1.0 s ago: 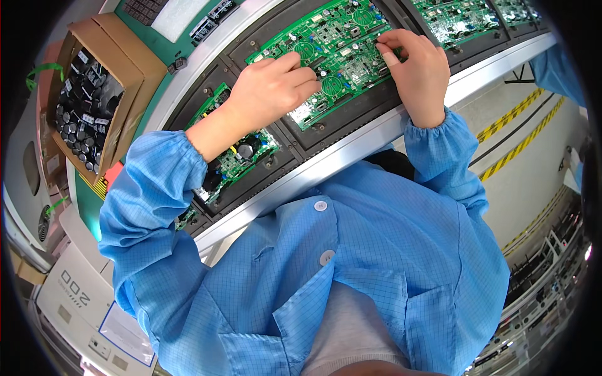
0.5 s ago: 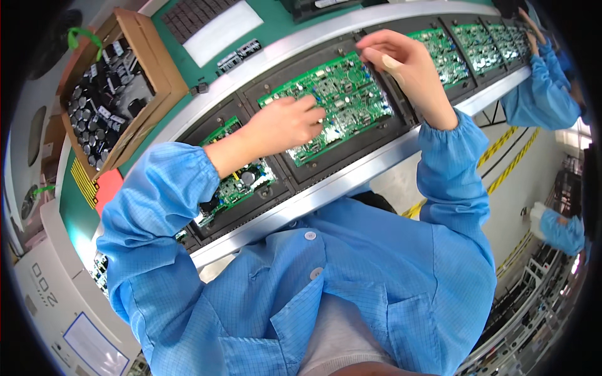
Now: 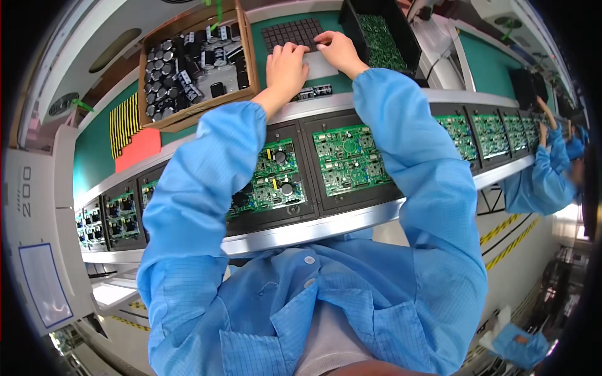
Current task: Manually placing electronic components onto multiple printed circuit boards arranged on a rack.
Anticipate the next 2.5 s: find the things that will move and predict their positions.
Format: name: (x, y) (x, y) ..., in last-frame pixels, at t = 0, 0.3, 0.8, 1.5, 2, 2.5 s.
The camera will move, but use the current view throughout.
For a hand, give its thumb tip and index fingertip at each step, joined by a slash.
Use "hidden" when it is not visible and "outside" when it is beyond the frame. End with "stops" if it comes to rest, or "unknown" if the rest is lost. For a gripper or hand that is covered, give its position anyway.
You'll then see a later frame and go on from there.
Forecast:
small black rectangular component: hidden hidden (330, 61) (355, 131) (352, 137) (366, 158)
small black rectangular component: hidden hidden (380, 99) (398, 125) (406, 119) (402, 155)
left hand: (305, 65)/(309, 52) (308, 57)/(311, 46) (332, 67)/(330, 57) (348, 131)/(355, 123) (348, 134)/(355, 125) (360, 159)/(368, 156)
right hand: (317, 47)/(313, 41) (327, 54)/(317, 45) (384, 102)/(377, 94) (400, 129)/(396, 118) (409, 131)/(405, 120) (407, 160)/(405, 151)

